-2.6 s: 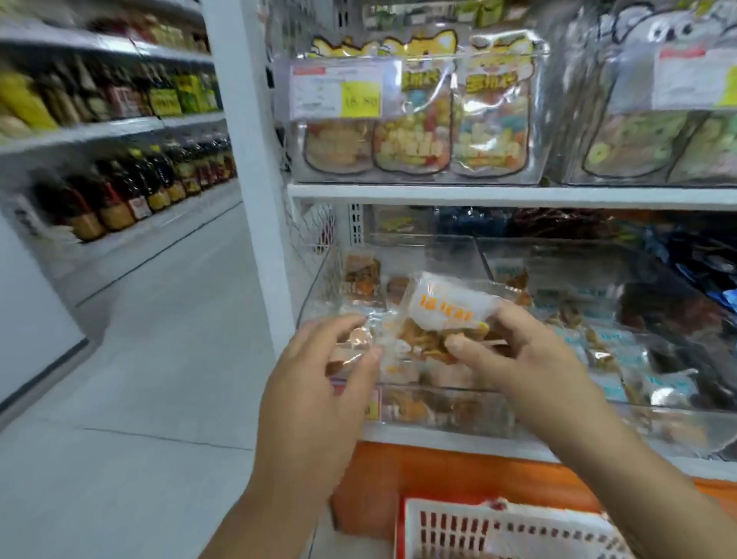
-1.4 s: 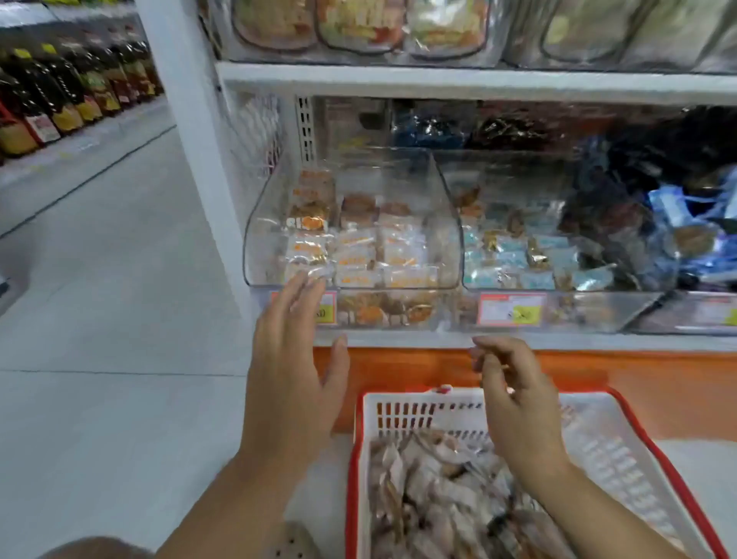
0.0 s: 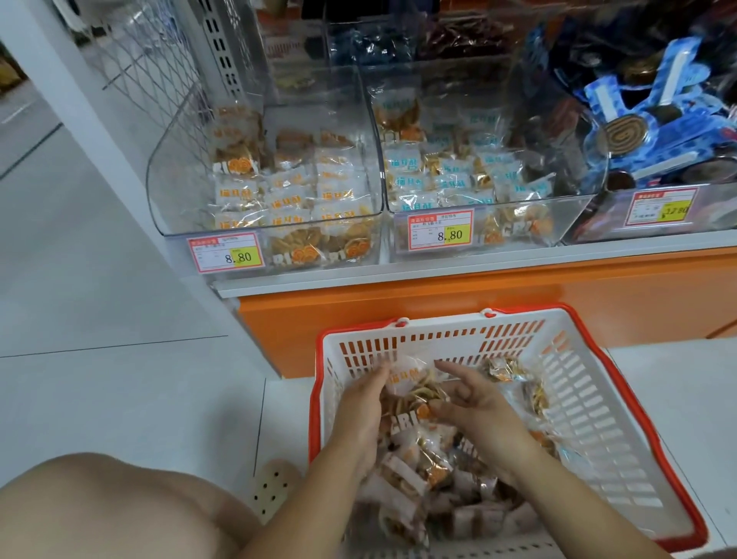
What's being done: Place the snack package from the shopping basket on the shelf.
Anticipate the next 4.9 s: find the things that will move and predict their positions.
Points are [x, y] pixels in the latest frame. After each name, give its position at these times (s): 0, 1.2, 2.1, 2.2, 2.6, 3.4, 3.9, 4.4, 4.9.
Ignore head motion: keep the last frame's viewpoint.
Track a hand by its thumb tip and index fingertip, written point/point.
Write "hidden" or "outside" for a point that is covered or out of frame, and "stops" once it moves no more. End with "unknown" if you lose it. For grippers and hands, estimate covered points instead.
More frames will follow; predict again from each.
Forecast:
clear snack packet with orange print: [409, 394] [227, 157] [233, 162] stops
clear snack packet with orange print: hidden hidden hidden hidden hidden [422, 406] [426, 416] [433, 425] [405, 395]
left hand: [390, 356]/[404, 365] [178, 221]/[155, 212] [191, 250]/[153, 221] [269, 289]/[252, 256] [409, 428]/[399, 394] [419, 405]/[408, 397] [414, 399]/[420, 393] [423, 407]/[426, 401] [392, 374]/[393, 365]
right hand: [430, 409]/[431, 368] [236, 159]/[257, 159] [308, 150]/[303, 123] [395, 263]/[383, 247] [455, 439]/[450, 423] [442, 406]/[431, 410] [441, 423]/[427, 396] [453, 382]/[434, 402] [420, 392]/[412, 397]

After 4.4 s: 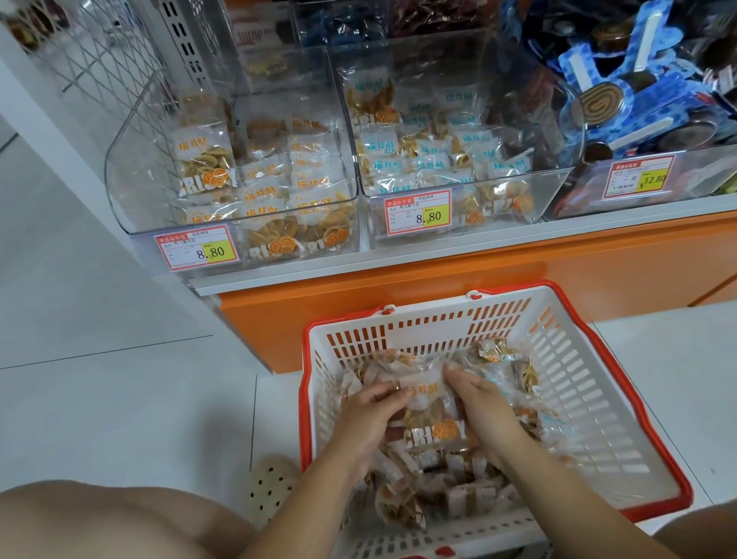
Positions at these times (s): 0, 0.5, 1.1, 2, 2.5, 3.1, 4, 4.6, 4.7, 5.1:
clear snack packet with orange print: [425, 409] [393, 383] [191, 125] [193, 181] [200, 175] stops
clear snack packet with orange print: hidden hidden hidden hidden hidden hidden [446, 387] [385, 313] [339, 280] [181, 144]
left hand: [413, 393]/[416, 386] [379, 361]/[380, 353] [127, 224]/[96, 202] [140, 222]/[115, 209] [368, 324]/[365, 295] [431, 413]/[422, 389] [444, 404]/[439, 397] [377, 327]/[372, 309] [337, 296]/[331, 278] [116, 212]/[89, 195]
right hand: [442, 365]/[424, 386] [408, 378]/[401, 383] [203, 126]/[219, 134] [194, 152]/[221, 162] [430, 311]/[422, 304] [470, 413]/[478, 397] [463, 356]/[450, 360] [391, 324]/[391, 323] [348, 302]/[344, 291] [188, 151]/[215, 135]

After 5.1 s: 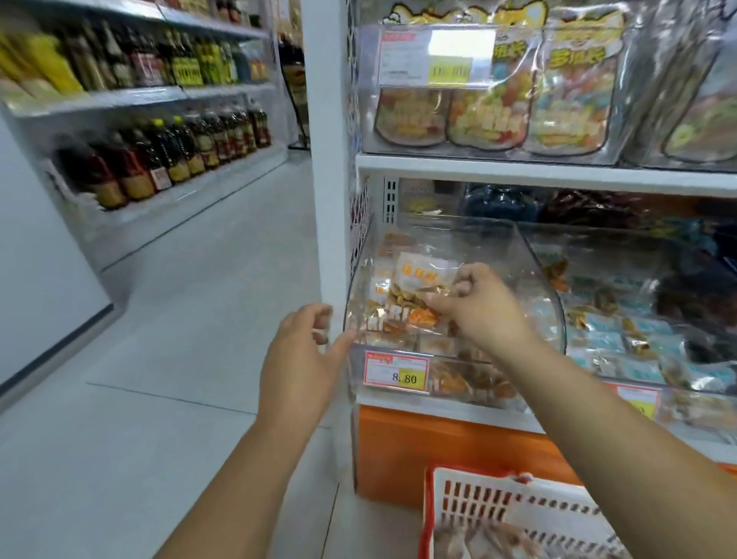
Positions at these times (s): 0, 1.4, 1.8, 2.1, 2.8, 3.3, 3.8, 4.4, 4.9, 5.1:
clear snack packet with orange print: [419, 289] [388, 329] stops
clear snack packet with orange print: hidden hidden [508, 558] outside outside outside [547, 397] [443, 254] [437, 254] [437, 254]
left hand: [350, 327]/[332, 306] outside/[542, 526] outside/[502, 553] [525, 549]/[522, 555] outside outside/[558, 547] [549, 412]/[543, 383] [360, 314]/[348, 310] [353, 327]/[349, 311] [351, 330]/[343, 308]
right hand: [421, 294]/[445, 288] outside outside/[518, 527] outside/[525, 558] outside outside/[610, 558] [562, 410]/[562, 417] [448, 247]/[456, 245] [448, 249]/[466, 248] [487, 270]/[492, 246]

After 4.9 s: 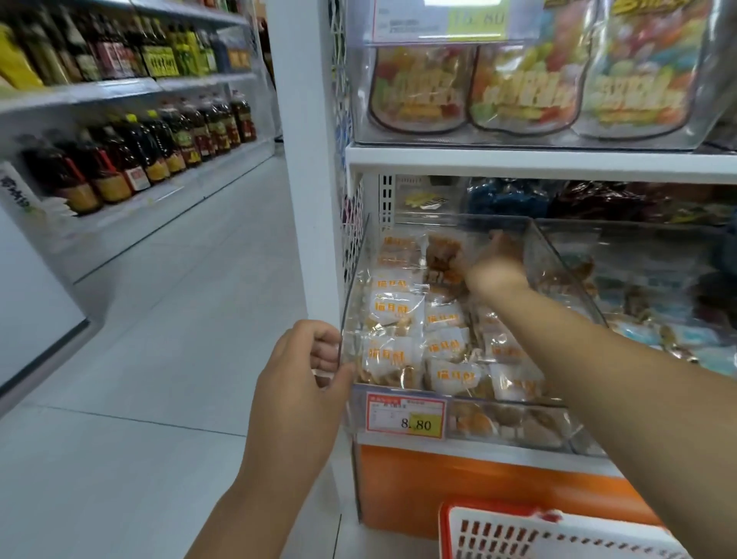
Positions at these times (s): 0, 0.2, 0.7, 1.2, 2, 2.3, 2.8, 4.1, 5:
clear snack packet with orange print: hidden hidden hidden hidden outside outside outside [450, 284] [442, 272]
left hand: [351, 361]/[345, 346] [348, 368]/[338, 342] outside outside outside outside outside [365, 375]/[336, 356] outside
right hand: [457, 253]/[478, 250] [518, 288]/[523, 257] outside outside outside outside outside [436, 274]/[477, 263] outside

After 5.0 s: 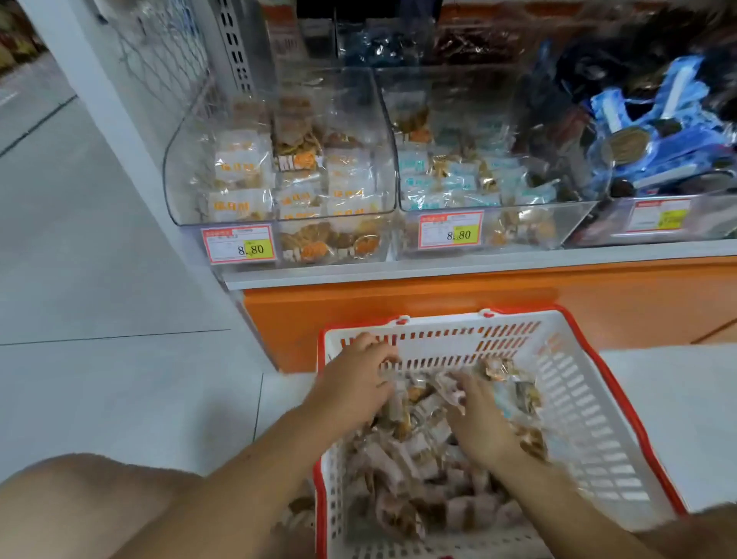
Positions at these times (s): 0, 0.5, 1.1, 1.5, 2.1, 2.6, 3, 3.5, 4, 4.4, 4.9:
clear snack packet with orange print: hidden [419, 452] [450, 417] [434, 403] [436, 405] [421, 366] [310, 127] [296, 159] stops
left hand: [391, 387]/[402, 363] [416, 455]/[412, 465] [433, 443]/[431, 436] [419, 394]/[420, 394] [428, 405]/[427, 394] [412, 357]/[408, 341] [238, 175]/[209, 132] [214, 220]/[175, 202] [218, 221]/[189, 184] [412, 418]/[414, 390] [427, 460]/[420, 435]
right hand: [448, 408]/[444, 375] [427, 453]/[417, 432] [468, 394]/[457, 406] [449, 415]/[443, 405] [457, 396]/[444, 404] [432, 366]/[430, 350] [311, 134]/[336, 132] [296, 157]/[318, 156] [330, 164]/[335, 133] [475, 414]/[468, 400] [474, 453]/[494, 406]

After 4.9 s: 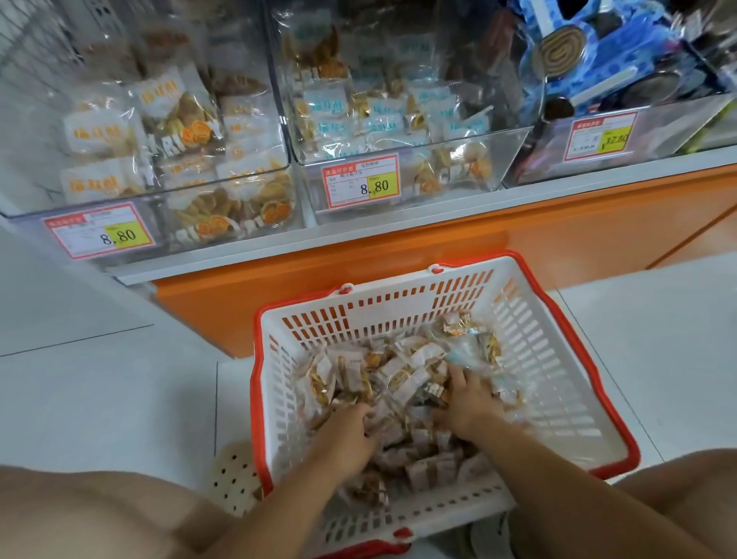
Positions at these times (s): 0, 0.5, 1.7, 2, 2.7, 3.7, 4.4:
clear snack packet with orange print: hidden [405, 374] [370, 343] [221, 219] [170, 144] stops
left hand: [385, 428]/[378, 403] [396, 374]/[398, 380] [359, 358]/[350, 324] [214, 251]/[189, 193] [30, 210]/outside [364, 386]/[372, 357] [346, 367]/[378, 404]
right hand: [435, 411]/[453, 361] [401, 406]/[400, 366] [366, 345]/[372, 343] [223, 231]/[233, 211] [155, 136]/[197, 128] [415, 421]/[418, 390] [400, 378]/[397, 371]

